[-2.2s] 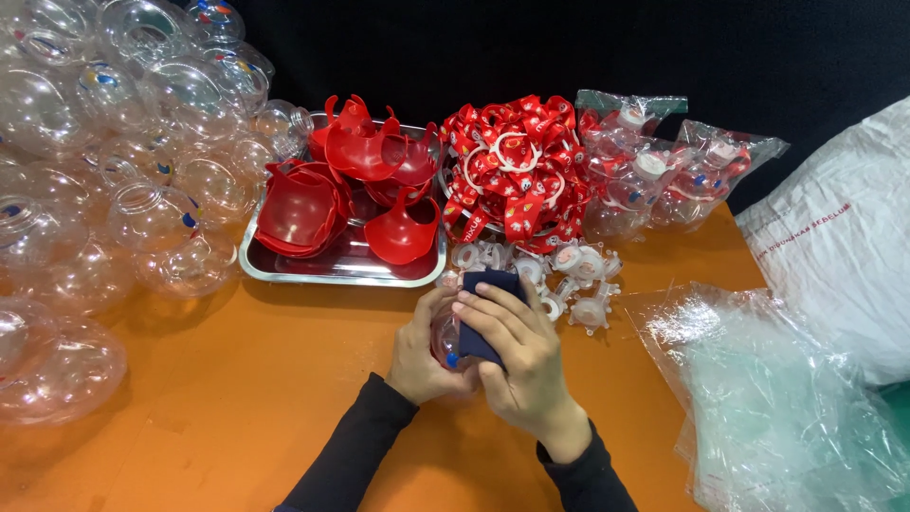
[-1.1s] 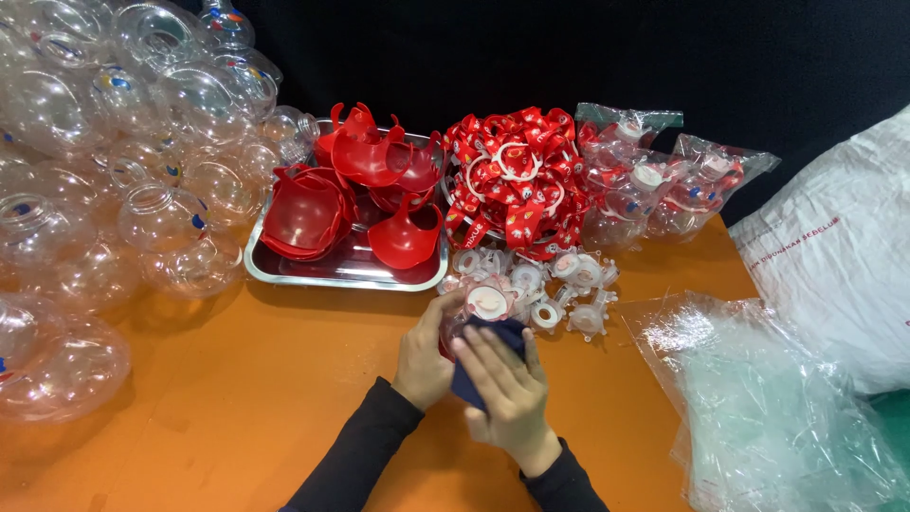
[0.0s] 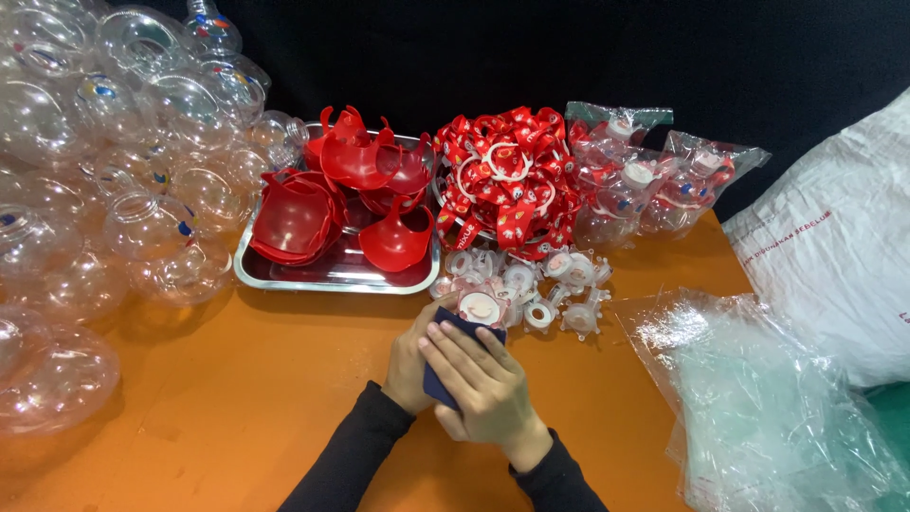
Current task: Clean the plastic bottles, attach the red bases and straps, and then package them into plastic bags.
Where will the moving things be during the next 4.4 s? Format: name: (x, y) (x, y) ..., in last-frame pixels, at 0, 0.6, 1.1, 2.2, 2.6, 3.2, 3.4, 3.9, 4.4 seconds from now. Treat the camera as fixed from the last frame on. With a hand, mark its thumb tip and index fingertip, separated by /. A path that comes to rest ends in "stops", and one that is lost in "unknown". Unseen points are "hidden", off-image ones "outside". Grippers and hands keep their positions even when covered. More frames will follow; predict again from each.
clear plastic bottle with white cap and red base: (471, 319) (468, 345) (472, 352) (471, 346) (457, 347) (468, 338) stops
navy blue cloth: (458, 358) (518, 317) (469, 292) (520, 300) (488, 292) (600, 312) (607, 325) (542, 349) (557, 354)
left hand: (466, 342)/(458, 296) (481, 370)/(443, 294) (487, 379)/(438, 317) (487, 373)/(445, 310) (484, 371)/(440, 313) (482, 368)/(438, 305) (480, 367)/(435, 307) (480, 365)/(443, 304) (481, 373)/(460, 309)
right hand: (436, 404)/(423, 342) (507, 300)/(496, 279) (482, 273)/(458, 285) (544, 313)/(501, 302) (490, 324)/(456, 296) (630, 306)/(617, 309) (623, 327)/(611, 314) (514, 352)/(528, 336) (477, 352)/(492, 311)

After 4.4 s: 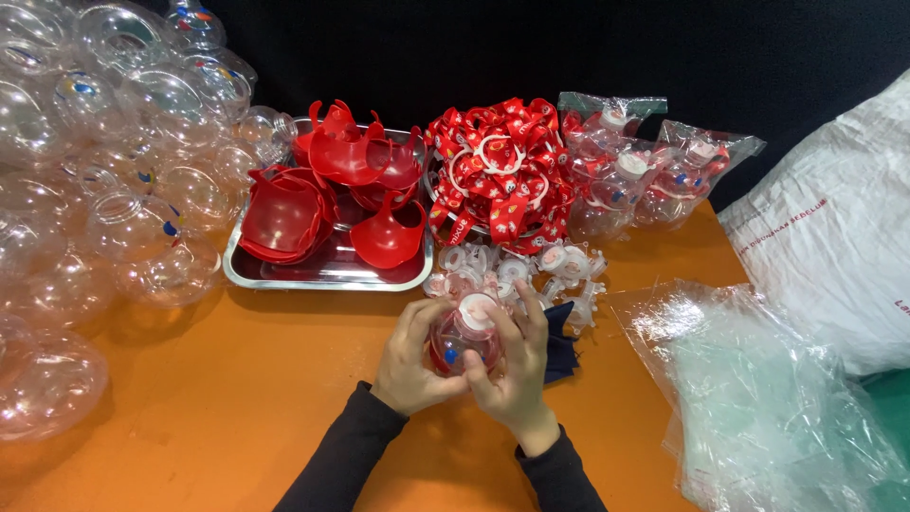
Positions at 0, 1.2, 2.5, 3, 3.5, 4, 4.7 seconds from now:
clear plastic bottle with white cap and red base: (465, 340) (463, 336) (461, 328) (458, 330) (459, 332) (470, 354) (470, 373)
red strap with white ring: hidden (499, 157) (533, 167) (537, 276) (541, 309) (546, 304) (521, 296)
left hand: (477, 370)/(454, 306) (483, 369)/(451, 296) (484, 358)/(447, 290) (485, 361)/(446, 289) (481, 364)/(445, 290) (482, 385)/(456, 305) (414, 301)/(418, 258)
right hand: (472, 348)/(487, 307) (532, 278)/(521, 265) (550, 164)/(560, 153) (578, 253)/(588, 220) (575, 298)/(582, 291) (592, 305)/(596, 282) (555, 276)/(553, 259)

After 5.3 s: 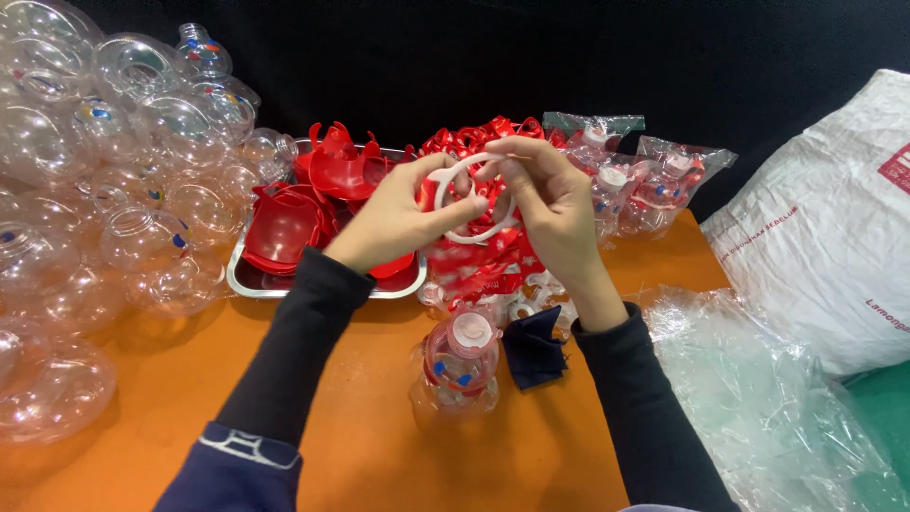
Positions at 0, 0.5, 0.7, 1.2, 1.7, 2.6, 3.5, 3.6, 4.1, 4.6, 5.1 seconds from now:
red strap with white ring: (476, 228) (430, 200) (437, 227) (442, 222) (438, 302) (415, 343) (413, 344) (414, 345) (411, 354) (418, 352) (417, 348)
left hand: (483, 209)/(472, 194) (366, 192)/(360, 176) (358, 235)/(349, 216) (317, 231)/(301, 230) (378, 327)/(369, 267) (470, 388)/(457, 299) (460, 363)/(433, 323) (462, 367)/(434, 328) (464, 371)/(431, 337) (442, 354)/(447, 319) (440, 341)/(441, 312)
right hand: (503, 161)/(487, 144) (530, 168)/(523, 151) (531, 190)/(523, 184) (589, 177)/(578, 176) (510, 242)/(501, 239) (500, 321)/(471, 306) (494, 347)/(489, 330) (483, 350)/(492, 331) (481, 374)/(485, 345) (487, 355)/(496, 323) (492, 335)/(478, 319)

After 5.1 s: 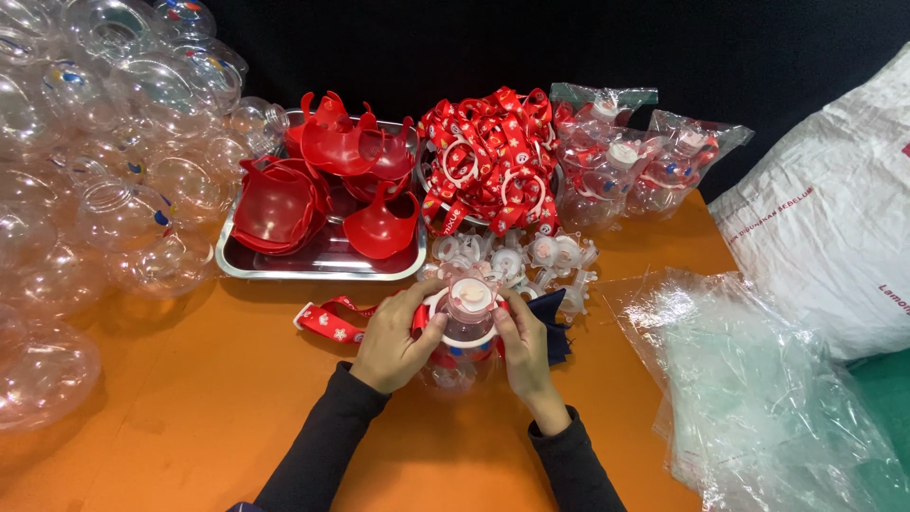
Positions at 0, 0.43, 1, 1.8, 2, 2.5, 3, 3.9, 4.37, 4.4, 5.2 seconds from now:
clear plastic bottle with white cap and red base: (461, 338) (461, 347) (458, 349) (455, 351) (457, 350) (456, 355) (454, 354) (459, 358) (463, 361) (463, 362) (456, 356)
red strap with white ring: (421, 323) (418, 324) (417, 324) (425, 346) (427, 345) (430, 347) (427, 343) (414, 349) (419, 360) (419, 361) (412, 348)
left hand: (444, 316)/(445, 286) (438, 325)/(425, 327) (426, 324)/(422, 335) (446, 303)/(436, 306) (447, 300)/(445, 303) (440, 299)/(426, 303) (435, 296)/(427, 310) (430, 312)/(435, 330) (426, 316)/(440, 296) (425, 317)/(446, 297) (459, 393)/(432, 309)
right hand: (498, 309)/(482, 294) (501, 320)/(495, 327) (500, 324)/(490, 324) (487, 317)/(490, 318) (489, 314)/(489, 314) (488, 308)/(480, 315) (483, 309)/(474, 319) (483, 312)/(477, 326) (479, 316)/(472, 311) (477, 318)/(470, 313) (499, 348)/(490, 323)

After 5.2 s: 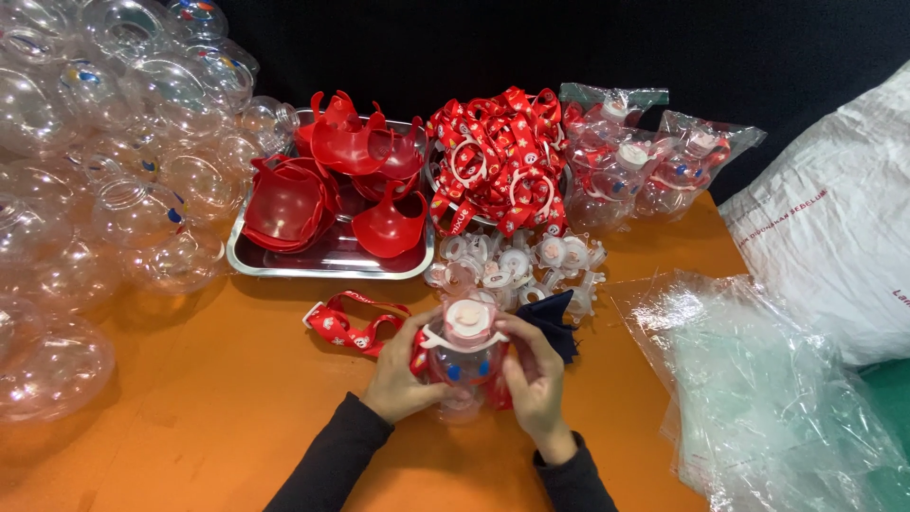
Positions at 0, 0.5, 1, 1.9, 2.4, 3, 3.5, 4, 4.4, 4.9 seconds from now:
red strap with white ring: (419, 350) (429, 358) (427, 369) (394, 342) (394, 342) (396, 339) (389, 339) (393, 341) stops
left hand: (467, 396)/(439, 311) (473, 404)/(446, 328) (468, 410)/(446, 344) (468, 393)/(435, 370) (465, 386)/(431, 378) (472, 380)/(434, 372) (470, 379)/(456, 303) (470, 385)/(452, 302) (470, 383)/(448, 299) (469, 381)/(453, 310)
right hand: (507, 351)/(499, 326) (485, 398)/(504, 334) (486, 403)/(500, 375) (492, 391)/(501, 374) (486, 391)/(500, 375) (492, 389)/(487, 393) (522, 367)/(532, 340) (513, 343)/(504, 309) (515, 342)/(505, 309) (517, 343)/(495, 316)

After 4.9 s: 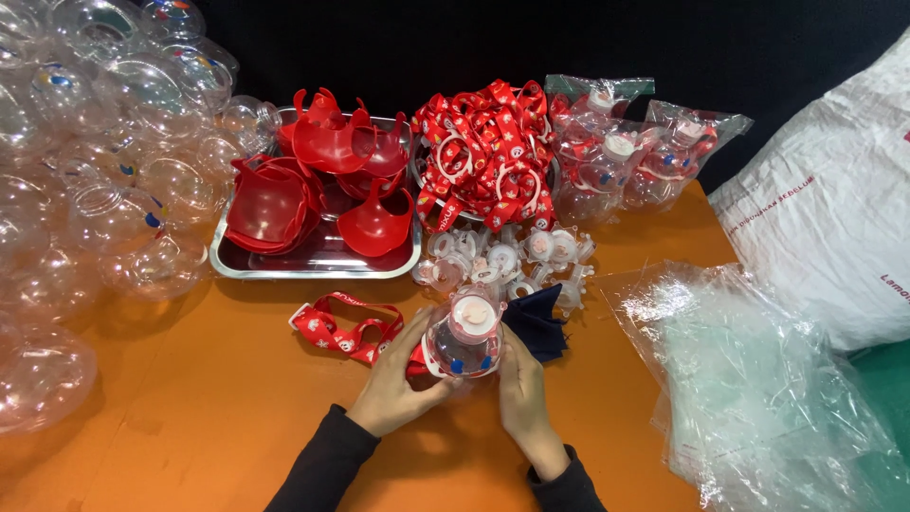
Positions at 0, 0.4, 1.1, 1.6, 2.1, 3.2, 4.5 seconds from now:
clear plastic bottle with white cap and red base: (464, 346) (462, 354) (455, 346) (437, 350) (440, 353) (464, 351) (496, 344)
red strap with white ring: (387, 346) (404, 355) (406, 345) (397, 342) (396, 342) (386, 341) (415, 354)
left hand: (461, 380)/(443, 309) (455, 389)/(438, 316) (471, 385)/(441, 297) (451, 367)/(426, 312) (460, 369)/(433, 290) (469, 389)/(446, 298) (443, 352)/(419, 362)
right hand: (507, 341)/(486, 314) (508, 355)/(495, 326) (487, 369)/(490, 337) (472, 380)/(479, 351) (494, 366)/(491, 357) (494, 367)/(491, 332) (471, 371)/(517, 310)

